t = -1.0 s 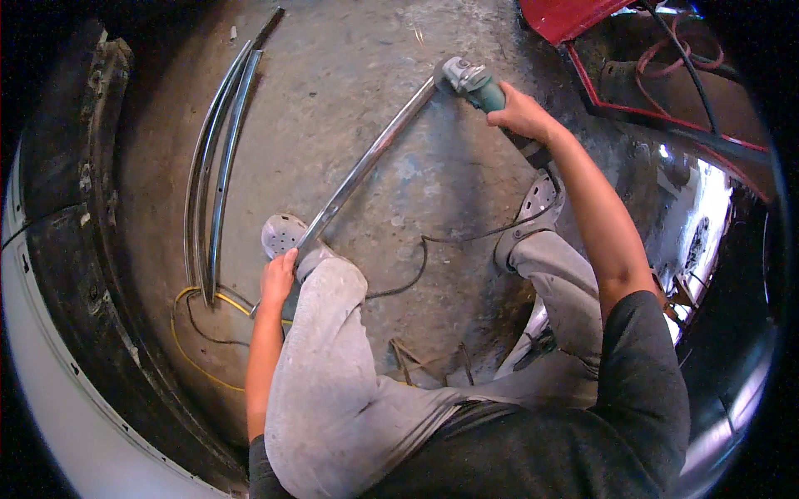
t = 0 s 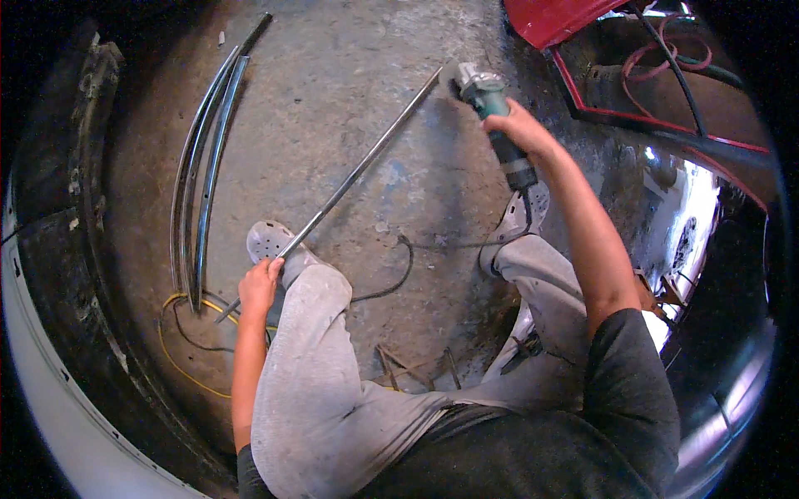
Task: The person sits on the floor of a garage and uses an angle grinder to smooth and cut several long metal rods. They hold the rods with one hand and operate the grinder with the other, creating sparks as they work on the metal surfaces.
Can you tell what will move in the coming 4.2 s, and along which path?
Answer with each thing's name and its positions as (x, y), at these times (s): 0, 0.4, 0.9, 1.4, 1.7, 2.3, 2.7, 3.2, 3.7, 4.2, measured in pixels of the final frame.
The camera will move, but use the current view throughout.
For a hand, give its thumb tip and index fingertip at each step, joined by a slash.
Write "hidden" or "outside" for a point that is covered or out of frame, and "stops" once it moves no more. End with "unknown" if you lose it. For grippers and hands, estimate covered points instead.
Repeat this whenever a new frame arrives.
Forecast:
green angle grinder: (494, 115) (479, 131) (468, 118) (451, 264) (540, 494) outside outside outside hidden hidden
long chrome metal trim strip: (343, 190) (341, 189) (336, 192) (302, 171) (297, 149) stops
left hand: (280, 258)/(271, 269) (278, 257)/(272, 267) (275, 255)/(269, 265) (251, 222)/(227, 218) (406, 278)/(392, 226) (564, 422)/(584, 367) (555, 466)/(578, 365) (561, 478)/outside unknown
right hand: (484, 126)/(489, 113) (460, 132)/(466, 122) (452, 111)/(460, 106) (455, 204)/(460, 196) (494, 268)/(498, 233) (562, 415)/(581, 330) (631, 394)/(593, 330) (621, 372)/(633, 315) (587, 358)/(603, 317) (584, 367)/(598, 328)

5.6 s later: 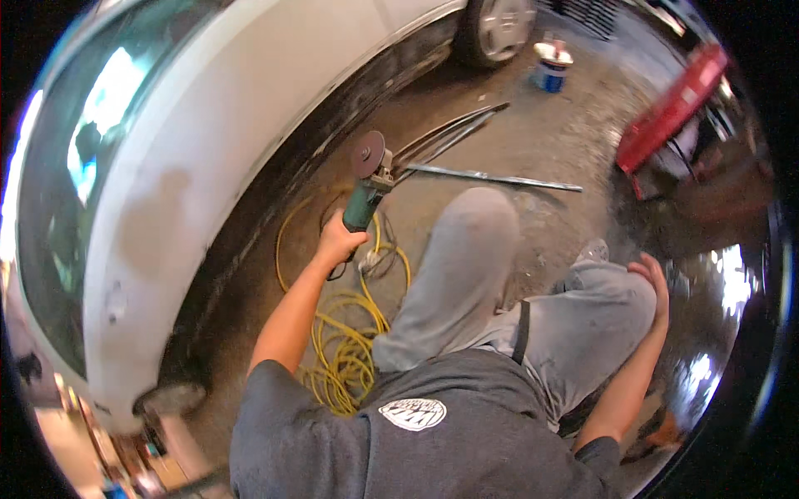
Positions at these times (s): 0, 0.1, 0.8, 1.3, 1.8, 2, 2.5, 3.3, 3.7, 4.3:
green angle grinder: (361, 207) (345, 237) (331, 276) (318, 272) (319, 276) (316, 266) (316, 266) (316, 266) (316, 266) hidden
long chrome metal trim strip: (489, 177) (489, 177) (489, 177) (489, 177) (489, 177) (489, 177) (489, 177) (479, 192) (536, 176) (643, 119)
left hand: (363, 236)/(348, 218) (356, 262)/(343, 253) (362, 289)/(347, 296) (345, 282)/(333, 291) (345, 294)/(324, 296) (360, 288)/(339, 286) (440, 212)/(441, 196) (432, 194)/(429, 192) (457, 204)/(451, 200) (568, 172)/(566, 141)
right hand: (651, 263)/(639, 254) (656, 263)/(642, 255) (671, 251)/(657, 248) (652, 240)/(639, 243) (655, 239)/(641, 243) (635, 231)/(629, 232) (585, 223)/(590, 213) (583, 219)/(587, 219) (558, 204)/(564, 201) (569, 119)/(573, 119)

